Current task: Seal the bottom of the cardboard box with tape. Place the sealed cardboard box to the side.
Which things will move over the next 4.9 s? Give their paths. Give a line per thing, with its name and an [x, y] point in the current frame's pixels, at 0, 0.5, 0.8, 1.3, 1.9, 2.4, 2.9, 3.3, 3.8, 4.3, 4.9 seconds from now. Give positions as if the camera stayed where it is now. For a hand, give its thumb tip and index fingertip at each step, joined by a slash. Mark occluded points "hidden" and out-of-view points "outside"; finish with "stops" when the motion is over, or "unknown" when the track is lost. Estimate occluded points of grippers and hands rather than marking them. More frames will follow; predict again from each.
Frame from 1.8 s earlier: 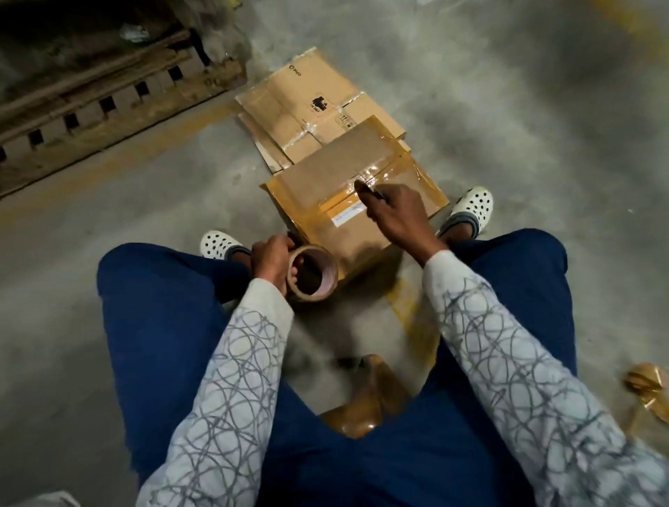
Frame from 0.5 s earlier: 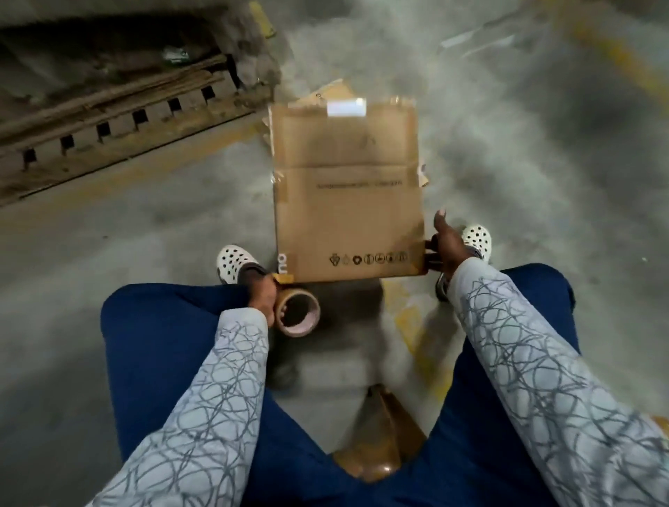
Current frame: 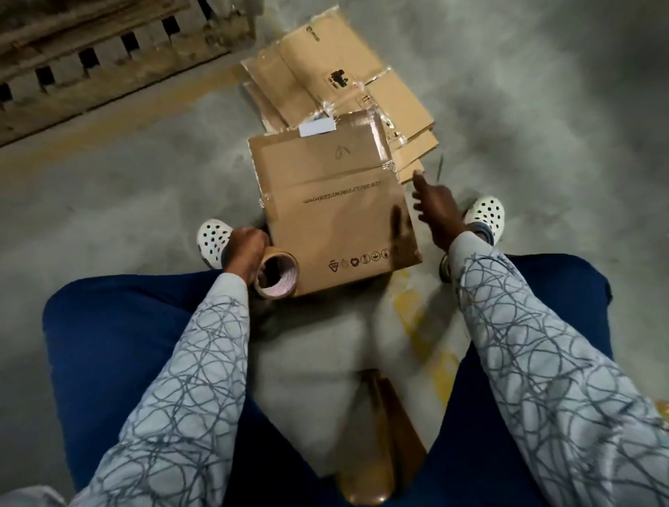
cardboard box with white label: [334, 204] [340, 205] [347, 176] [365, 230] [364, 242] [238, 181] [149, 112] stops
roll of brown packing tape: [276, 274] [290, 250] [280, 254] [289, 338] [300, 346] [189, 292] [176, 257] [254, 254] [317, 227] [356, 185] [368, 178]
blue-handled knife: [439, 170] [429, 165] [495, 170] hidden hidden hidden hidden hidden [379, 187] [408, 197] [426, 197]
cardboard box with clear tape remnants: [334, 75] [334, 75] [334, 75] [334, 75] [334, 75] [334, 75] [334, 75] [334, 75] [334, 75] [334, 75] [410, 70]
left hand: [266, 241]/[268, 246] [272, 219]/[279, 213] [254, 235]/[267, 202] [303, 281]/[301, 289] [290, 284]/[297, 302] [158, 242]/[174, 250] [146, 213]/[164, 220] [237, 210]/[251, 219] [323, 195]/[323, 199] [347, 177]/[344, 172] [366, 169]/[362, 167]
right hand: [415, 168]/[409, 195] [406, 155]/[412, 179] [481, 154]/[443, 179] [430, 238]/[438, 256] [407, 223]/[409, 247] [267, 156]/[265, 171] [232, 147]/[251, 166] [336, 178]/[343, 196] [363, 183]/[360, 198] [394, 196]/[386, 206] [411, 196]/[404, 203]

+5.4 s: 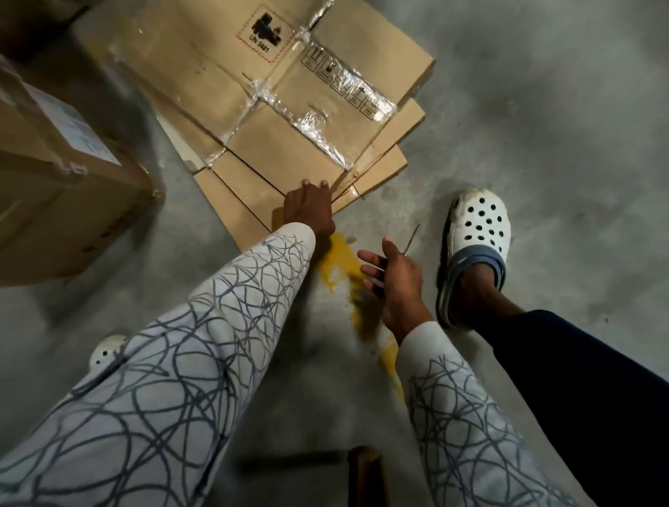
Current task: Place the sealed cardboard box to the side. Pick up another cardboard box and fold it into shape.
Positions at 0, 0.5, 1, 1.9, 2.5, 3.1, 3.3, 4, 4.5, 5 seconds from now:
roll of brown packing tape: [280, 217] [271, 219] [163, 288] outside outside outside outside outside outside outside
blue-handled knife: [410, 241] [403, 250] hidden hidden outside outside outside outside outside outside
cardboard box with clear tape remnants: [280, 78] [283, 96] [272, 142] [139, 441] [313, 486] [174, 431] [197, 435] [218, 434] [195, 434] [236, 425]
left hand: [333, 227]/[321, 182] [329, 223]/[301, 181] [267, 294]/[262, 290] outside outside outside outside outside outside outside
right hand: [387, 240]/[379, 247] [381, 250]/[373, 256] [309, 237]/[322, 252] outside outside outside outside outside outside outside/[458, 501]

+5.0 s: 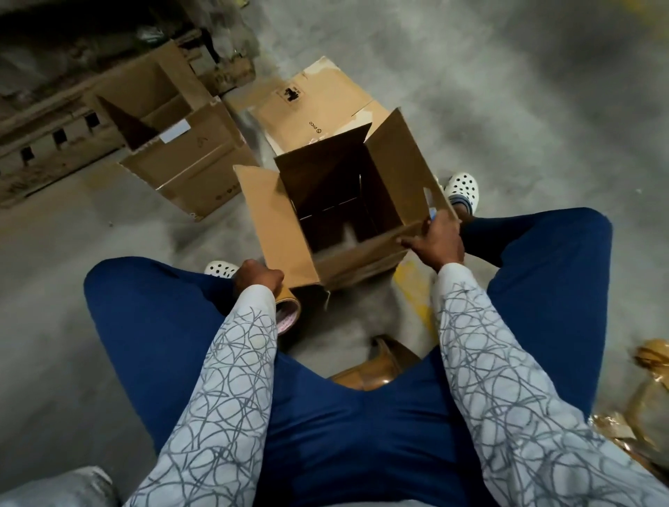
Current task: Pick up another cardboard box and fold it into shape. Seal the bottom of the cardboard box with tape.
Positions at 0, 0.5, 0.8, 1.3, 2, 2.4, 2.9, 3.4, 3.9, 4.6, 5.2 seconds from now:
roll of brown packing tape: [285, 312] [289, 308] [297, 303] [298, 303] [330, 296] [324, 258] [344, 246] [354, 260] [355, 252] [386, 256] [382, 265]
blue-handled knife: [431, 207] [369, 247] [348, 209] [312, 166] [374, 218] [379, 211] [371, 219] [377, 226] [386, 234] [422, 241] [403, 246]
left hand: [279, 277]/[268, 279] [288, 272]/[284, 278] [296, 264]/[291, 272] [294, 260]/[291, 271] [330, 265]/[332, 249] [306, 232]/[311, 226] [330, 243]/[336, 226] [344, 256]/[345, 245] [358, 272]/[344, 238] [382, 268]/[383, 242] [376, 274]/[369, 260]
right hand: [396, 242]/[432, 223] [381, 261]/[387, 246] [350, 233]/[362, 213] [309, 188]/[328, 167] [358, 226]/[377, 236] [352, 220]/[370, 233] [329, 263]/[357, 231] [352, 280]/[368, 245] [350, 276]/[374, 252] [386, 263]/[406, 254] [382, 272]/[395, 261]

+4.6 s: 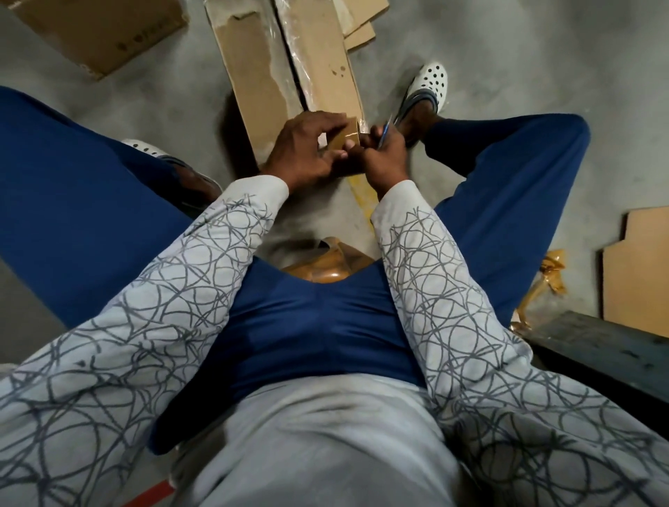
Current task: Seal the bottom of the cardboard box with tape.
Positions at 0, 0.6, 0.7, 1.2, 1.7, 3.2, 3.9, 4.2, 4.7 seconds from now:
roll of brown packing tape: [346, 141] [341, 151] [340, 152] [329, 166] stops
blue-handled knife: [389, 125] [368, 129] [367, 130] [352, 131] [356, 127] [354, 128] [366, 123] [363, 126] [354, 128]
left hand: [341, 155]/[344, 123] [333, 162]/[326, 144] [334, 163]/[325, 145] [316, 158]/[315, 152] [320, 149]/[320, 139] [318, 150]/[317, 147] [322, 148]/[320, 145] [321, 152]/[320, 151] [317, 156]/[311, 155]
right hand: [346, 150]/[369, 141] [340, 159]/[356, 148] [338, 161]/[353, 149] [331, 172]/[349, 160] [328, 163]/[341, 152] [332, 167]/[342, 159] [332, 164]/[350, 156] [330, 166]/[348, 158] [326, 167]/[338, 158]

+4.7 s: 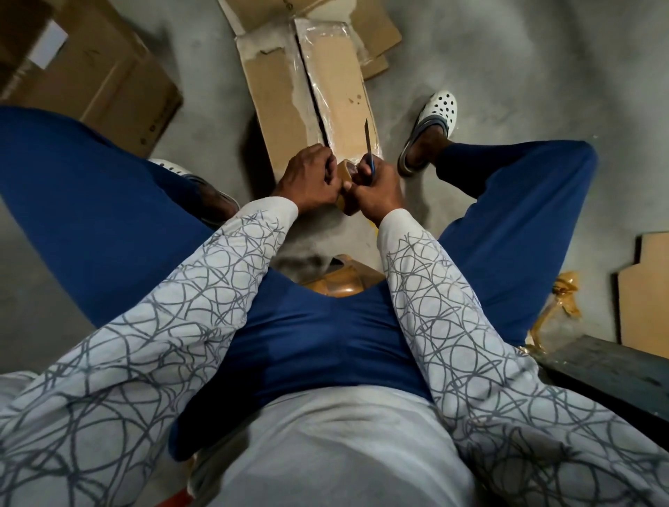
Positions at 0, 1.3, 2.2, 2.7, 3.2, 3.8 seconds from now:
roll of brown packing tape: [348, 185] [351, 180] [350, 159] [346, 165] [342, 174] [293, 101]
blue-handled knife: [370, 151] [383, 144] [380, 134] [374, 139] [365, 143] [308, 46]
left hand: [334, 176]/[329, 175] [339, 171]/[337, 169] [345, 179]/[339, 167] [331, 158]/[331, 153] [332, 164]/[327, 161] [274, 88]/[273, 83]
right hand: [343, 186]/[355, 178] [350, 183]/[367, 176] [354, 168]/[371, 168] [349, 173]/[361, 169] [346, 178]/[358, 174] [301, 100]/[305, 91]

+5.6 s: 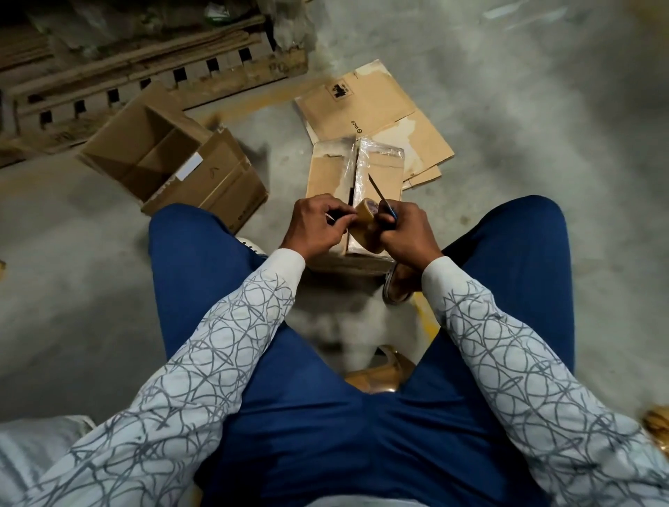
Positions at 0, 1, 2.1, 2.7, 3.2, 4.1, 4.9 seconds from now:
roll of brown packing tape: [366, 225] [355, 231] [363, 235] [353, 245] [355, 245] [354, 245] [355, 239]
blue-handled knife: [382, 199] [363, 213] [374, 216] [364, 221] [368, 219] stops
left hand: [353, 217]/[353, 210] [341, 229]/[339, 214] [350, 226]/[351, 217] [336, 235]/[342, 228] [337, 235]/[343, 233] [336, 236]/[342, 233] [343, 224]/[345, 222]
right hand: [379, 233]/[370, 226] [359, 236]/[368, 238] [369, 248]/[365, 231] [360, 251]/[362, 244] [364, 248]/[370, 242] [360, 249]/[371, 242] [360, 244]/[367, 238]

